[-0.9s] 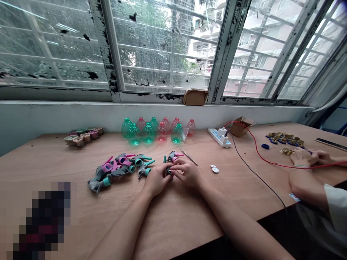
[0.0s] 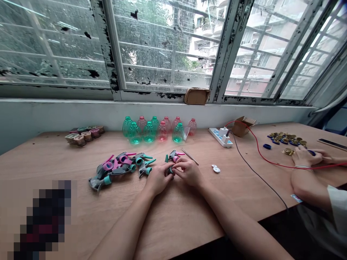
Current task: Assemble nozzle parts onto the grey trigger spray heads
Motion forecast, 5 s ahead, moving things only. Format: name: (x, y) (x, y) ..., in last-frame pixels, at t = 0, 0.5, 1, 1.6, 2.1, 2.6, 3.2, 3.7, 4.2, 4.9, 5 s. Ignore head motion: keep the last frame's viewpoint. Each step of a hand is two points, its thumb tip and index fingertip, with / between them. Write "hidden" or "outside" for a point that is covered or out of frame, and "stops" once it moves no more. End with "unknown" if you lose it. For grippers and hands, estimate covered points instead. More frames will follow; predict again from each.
grey spray head with teal collar: (169, 169) (169, 170) (170, 170) (170, 169) (171, 170) (171, 170) (171, 168) (172, 158) (172, 158) (169, 160) (169, 160)
grey spray head with teal collar: (144, 169) (144, 169) (144, 169) (144, 169) (144, 169) (144, 169) (144, 169) (144, 169) (144, 169) (150, 165) (151, 164)
left hand: (172, 174)/(178, 163) (172, 175)/(178, 164) (172, 175)/(178, 163) (172, 174)/(177, 163) (172, 175)/(179, 166) (172, 174)/(178, 166) (172, 173)/(174, 164) (176, 176)/(173, 156) (175, 176)/(176, 161) (156, 168)/(160, 167) (158, 167)/(161, 166)
right hand: (173, 170)/(172, 170) (173, 169)/(171, 169) (173, 168)/(173, 171) (174, 166)/(173, 169) (174, 171)/(173, 171) (174, 170)/(172, 170) (176, 166)/(175, 161) (180, 166)/(175, 156) (178, 164)/(176, 156) (206, 160)/(209, 159) (212, 165)/(214, 164)

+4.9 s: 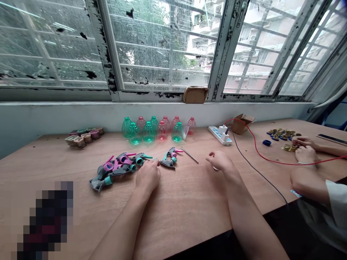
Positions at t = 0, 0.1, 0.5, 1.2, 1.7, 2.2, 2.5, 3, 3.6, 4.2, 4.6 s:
grey spray head with teal collar: (150, 165) (151, 164) (154, 162) (156, 163) (165, 172) (166, 172) (167, 172) (168, 172) (168, 171) (161, 162) (165, 159)
small white round gasket: hidden hidden (215, 167) (173, 169) (169, 171) hidden hidden hidden (169, 172) (161, 164) hidden
left hand: (156, 167)/(160, 166) (157, 167)/(161, 165) (157, 170)/(160, 165) (158, 168)/(163, 160) (168, 177)/(173, 168) (169, 177)/(175, 169) (169, 177)/(175, 169) (171, 177)/(176, 171) (170, 176)/(175, 168) (160, 167)/(165, 159) (159, 163)/(164, 151)
right hand: (206, 158)/(208, 157) (211, 164)/(214, 162) (213, 166)/(213, 164) (173, 169)/(173, 167) (171, 171)/(171, 170) (170, 172)/(169, 173) (171, 173)/(170, 174) stops

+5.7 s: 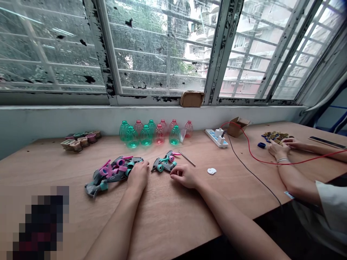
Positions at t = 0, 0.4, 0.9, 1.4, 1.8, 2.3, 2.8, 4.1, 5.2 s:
grey spray head with teal collar: (136, 161) (137, 162) (139, 157) (178, 187) (178, 186) (177, 186) (176, 183) (170, 178) (169, 178)
grey spray head with pink collar: (118, 176) (114, 191) (117, 191) stops
small white round gasket: hidden hidden hidden hidden (210, 172) (209, 172) (178, 173) hidden hidden
left hand: (146, 168)/(150, 166) (140, 167)/(142, 160) (141, 160)/(144, 153) (178, 185)/(181, 180) (177, 184)/(180, 181) (178, 187)/(181, 180) (177, 190)/(179, 182) (173, 180)/(176, 176) (172, 179)/(175, 176)
right hand: (172, 176)/(171, 177) (173, 176)/(172, 177) (173, 174)/(172, 174) (200, 164)/(202, 164) (209, 174)/(209, 172) (209, 173)/(209, 172) (180, 172)/(181, 171) (175, 178)/(173, 178) (174, 176)/(173, 178)

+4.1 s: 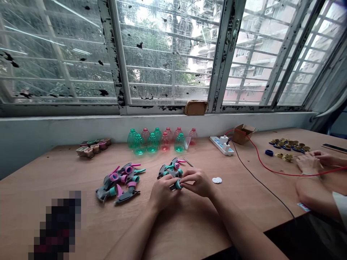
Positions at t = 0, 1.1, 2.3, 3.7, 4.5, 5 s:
grey spray head with teal collar: (176, 185) (175, 184) (175, 179) (162, 163) stops
grey spray head with teal collar: (133, 177) (133, 177) (133, 177) hidden (146, 171) (175, 181)
left hand: (180, 187)/(182, 183) (178, 186)/(181, 183) (175, 182)/(177, 179) (152, 172)/(152, 164) (149, 176)/(151, 170) (173, 181)/(176, 175)
right hand: (181, 185)/(180, 185) (181, 183)/(179, 185) (179, 180)/(179, 182) (184, 174)/(183, 176) (189, 170)/(189, 173) (209, 168)/(210, 170)

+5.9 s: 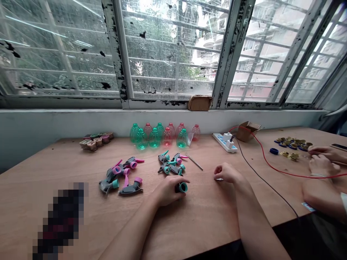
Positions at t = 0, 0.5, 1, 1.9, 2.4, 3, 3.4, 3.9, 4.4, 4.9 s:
grey spray head with teal collar: (182, 187) (181, 186) (182, 186) (180, 185) (181, 185) (181, 185) (181, 184) (180, 185) (155, 160) (160, 163)
small white round gasket: (217, 178) (204, 181) (184, 186) hidden hidden hidden (184, 185) hidden hidden hidden
left hand: (183, 196)/(189, 183) (183, 195)/(189, 182) (184, 194)/(189, 177) (184, 193)/(187, 180) (183, 192)/(188, 180) (182, 192)/(188, 180) (183, 192)/(187, 179) (182, 192)/(188, 180) (158, 167)/(164, 158) (160, 167)/(163, 156)
right hand: (217, 179)/(216, 177) (215, 180)/(215, 178) (185, 187)/(185, 184) (184, 186)/(184, 187) (185, 186)/(184, 188) (187, 186)/(185, 188) (192, 186)/(186, 189) (184, 186)/(183, 188) (191, 170)/(192, 172) (190, 171)/(190, 173)

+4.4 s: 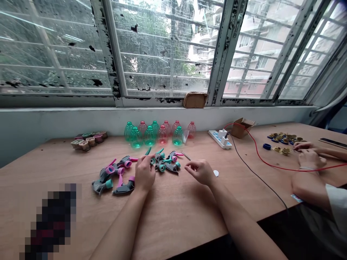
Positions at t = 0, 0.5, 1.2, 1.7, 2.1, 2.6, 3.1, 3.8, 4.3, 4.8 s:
grey spray head with pink collar: (124, 188) (124, 188) hidden hidden (139, 188) (140, 190) (139, 194) (163, 193) (179, 185) (176, 182)
small white round gasket: hidden hidden hidden hidden hidden (214, 176) (213, 175) (212, 174) (183, 184) (178, 183)
left hand: (152, 166)/(158, 157) (155, 166)/(157, 155) (141, 170)/(138, 166) (136, 177)/(143, 171) (139, 180)/(142, 172) (142, 186)/(144, 173) (140, 188)/(143, 175) (161, 200)/(169, 192) (182, 191)/(184, 186) (179, 188)/(181, 184)
right hand: (186, 168)/(186, 170) (184, 169)/(184, 171) (184, 170)/(184, 173) (184, 171)/(184, 174) (207, 168)/(209, 168) (212, 176)/(212, 173) (212, 177)/(212, 173) (212, 180)/(215, 174) (184, 187)/(183, 183) (177, 183)/(177, 183)

